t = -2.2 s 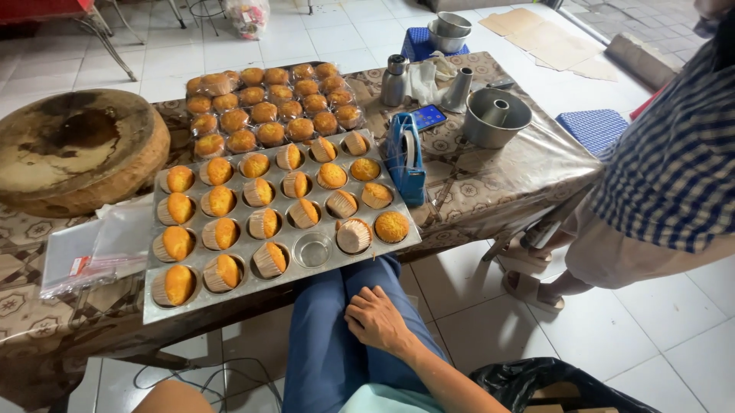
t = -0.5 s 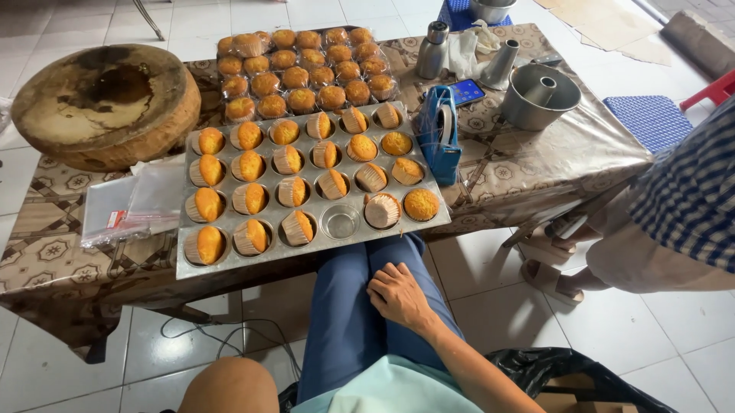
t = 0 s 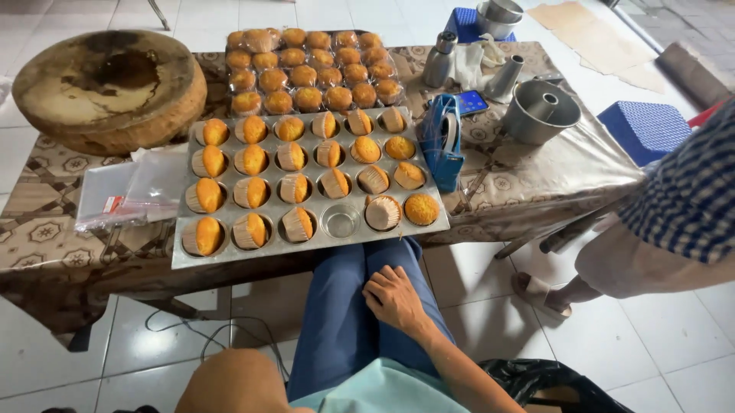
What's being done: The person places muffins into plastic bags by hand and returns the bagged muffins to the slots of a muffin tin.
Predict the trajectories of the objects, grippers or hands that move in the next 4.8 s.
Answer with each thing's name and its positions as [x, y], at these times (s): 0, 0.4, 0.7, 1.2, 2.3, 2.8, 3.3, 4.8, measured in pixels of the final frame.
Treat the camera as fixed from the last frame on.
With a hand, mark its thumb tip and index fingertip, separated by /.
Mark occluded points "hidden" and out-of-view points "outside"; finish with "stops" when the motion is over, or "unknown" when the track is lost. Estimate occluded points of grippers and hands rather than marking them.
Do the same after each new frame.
right hand: [365, 292]/[372, 296] [362, 292]/[370, 296] [363, 301]/[365, 303] [364, 296]/[364, 299] [361, 295]/[364, 296] [361, 295]/[363, 297] [359, 295]/[363, 298] [347, 233]/[347, 235]

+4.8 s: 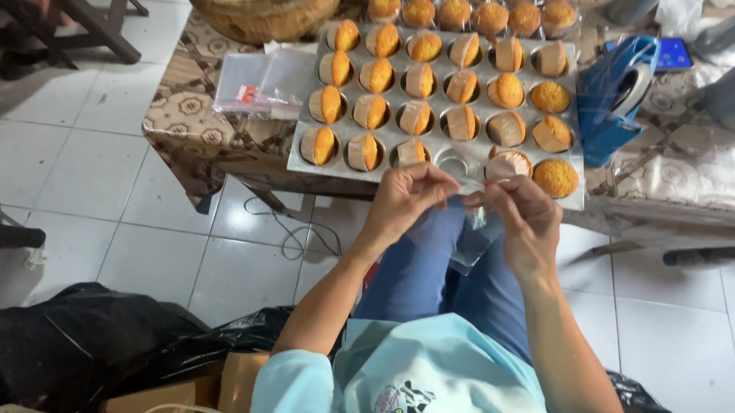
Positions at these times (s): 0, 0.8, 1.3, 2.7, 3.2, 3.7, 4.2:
small clear plastic bag: [473, 224] [467, 220] [447, 231] [456, 216] [445, 213] [437, 210] [391, 197]
left hand: [460, 189]/[458, 186] [462, 193]/[458, 215] [465, 204]/[468, 230] [424, 198]/[420, 166] [424, 195]/[418, 177] [415, 188]/[415, 184] [366, 178]/[369, 177]
right hand: [486, 185]/[484, 186] [489, 237]/[489, 210] [479, 223]/[475, 221] [439, 227]/[426, 198] [418, 243]/[413, 204] [413, 243]/[411, 199] [425, 242]/[425, 211]

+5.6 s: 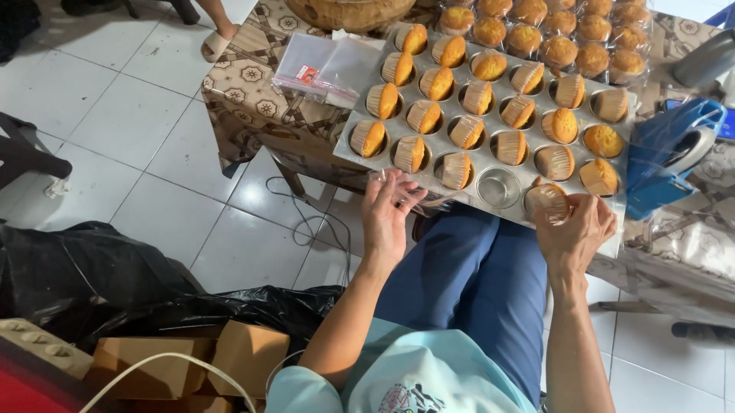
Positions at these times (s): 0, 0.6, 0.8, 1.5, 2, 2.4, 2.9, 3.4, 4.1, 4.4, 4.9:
muffin in paper liner: [548, 203] [545, 202] [546, 201] [547, 200] [544, 211] [549, 212] [564, 219] [571, 245] [573, 238] [568, 236] [564, 237]
small clear plastic bag: [413, 193] [411, 194] [410, 192] [413, 194] [420, 201] [423, 201] [446, 215] [491, 180] [511, 189] [515, 188] [525, 195]
left hand: [392, 176]/[397, 174] [390, 177]/[396, 175] [388, 177]/[395, 175] [387, 176]/[392, 175] [396, 180]/[404, 178] [399, 183]/[406, 181] [422, 196]/[430, 192] [470, 161]/[473, 159] [499, 171]/[508, 159] [508, 181]/[516, 165] [533, 187]/[526, 150]
right hand: [541, 209]/[568, 207] [529, 214]/[559, 195] [537, 214]/[565, 189] [537, 210]/[560, 193] [526, 233]/[550, 209] [526, 226]/[560, 205] [536, 234]/[584, 208] [542, 269]/[606, 222] [541, 257]/[618, 221] [536, 255]/[616, 221] [530, 260]/[607, 222]

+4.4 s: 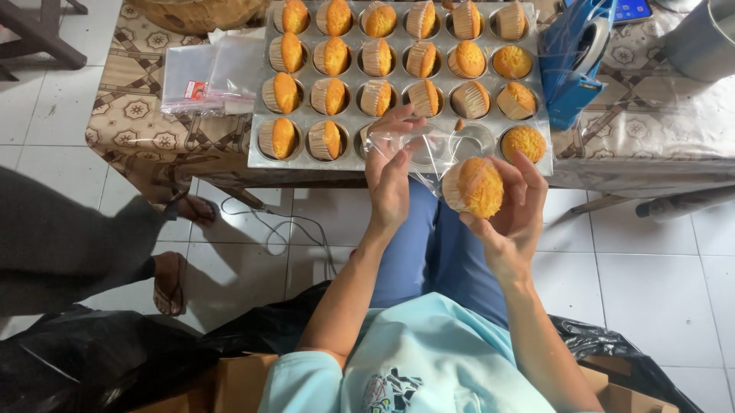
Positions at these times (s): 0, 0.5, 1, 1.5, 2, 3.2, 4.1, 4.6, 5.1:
muffin in paper liner: [474, 187] [466, 189] [465, 191] [469, 187] [459, 198] [447, 209] [497, 192] stops
small clear plastic bag: [416, 153] [422, 160] [435, 151] [452, 154] [424, 163] [420, 154] [428, 137] [441, 148] [444, 155]
left hand: [404, 150]/[411, 128] [424, 150]/[409, 113] [443, 158]/[397, 105] [423, 153]/[432, 115] [396, 154]/[392, 111] [405, 141]/[404, 103] [391, 112]/[400, 105] [398, 121]/[412, 108] [405, 137]/[425, 119]
right hand: [458, 211]/[521, 153] [455, 217]/[516, 156] [457, 218]/[508, 158] [465, 215]/[510, 160] [455, 222]/[496, 163] [450, 230]/[471, 172] [496, 224]/[522, 163] [501, 229]/[528, 166] [488, 223]/[529, 180]

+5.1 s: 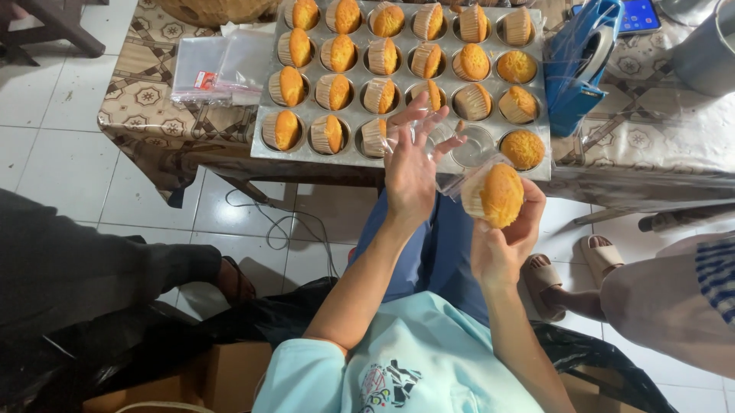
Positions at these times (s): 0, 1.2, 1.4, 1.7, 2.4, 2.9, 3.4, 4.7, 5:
muffin in paper liner: [494, 194] [484, 190] [479, 197] [465, 195] [475, 192] [477, 192] [451, 177] [419, 167] [424, 168]
small clear plastic bag: [439, 151] [475, 158] [472, 159] [467, 163] [483, 168] [482, 176] [454, 166] [423, 156] [428, 158]
left hand: [400, 131]/[422, 116] [464, 162]/[462, 127] [437, 157]/[459, 112] [442, 152]/[453, 111] [447, 163]/[474, 145] [443, 160]/[478, 158] [434, 154]/[458, 150] [394, 144]/[421, 141] [399, 144]/[426, 142]
right hand: [480, 221]/[523, 182] [464, 212]/[512, 175] [461, 219]/[498, 184] [453, 215]/[490, 184] [471, 212]/[514, 187] [476, 222]/[532, 193] [609, 228]/[589, 228] outside outside

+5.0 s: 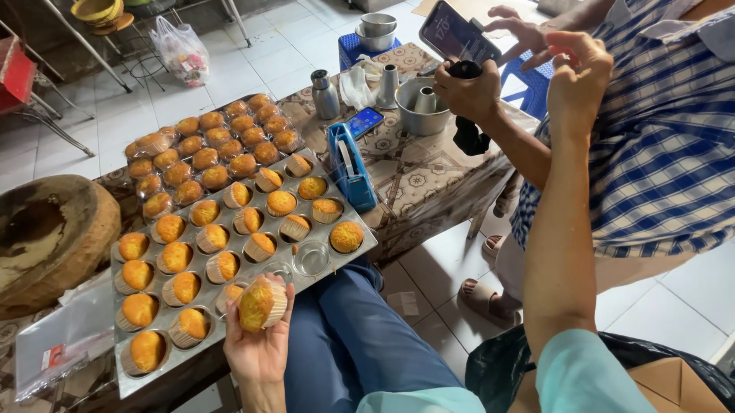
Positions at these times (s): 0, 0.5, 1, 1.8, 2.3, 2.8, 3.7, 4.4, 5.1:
muffin in paper liner: [262, 304] [260, 305] [258, 307] [263, 303] [265, 286] [272, 288] stops
small clear plastic bag: [261, 295] [259, 295] [257, 298] [261, 294] [254, 277] [246, 280] [251, 281] [266, 287] [268, 280]
left hand: [227, 302]/[253, 285] [225, 304]/[248, 286] [223, 308]/[243, 290] [226, 303]/[247, 290] [219, 291]/[232, 270] [243, 302]/[227, 263] [248, 294]/[245, 291] [248, 287]/[246, 286] [254, 291]/[258, 289]
right hand: [564, 67]/[544, 38] [565, 64]/[555, 31] [574, 81]/[576, 49] [348, 248]/[338, 215] [298, 306]/[294, 278] [288, 306]/[291, 269] [290, 300]/[295, 256] [272, 309]/[285, 264] [288, 304]/[292, 265]

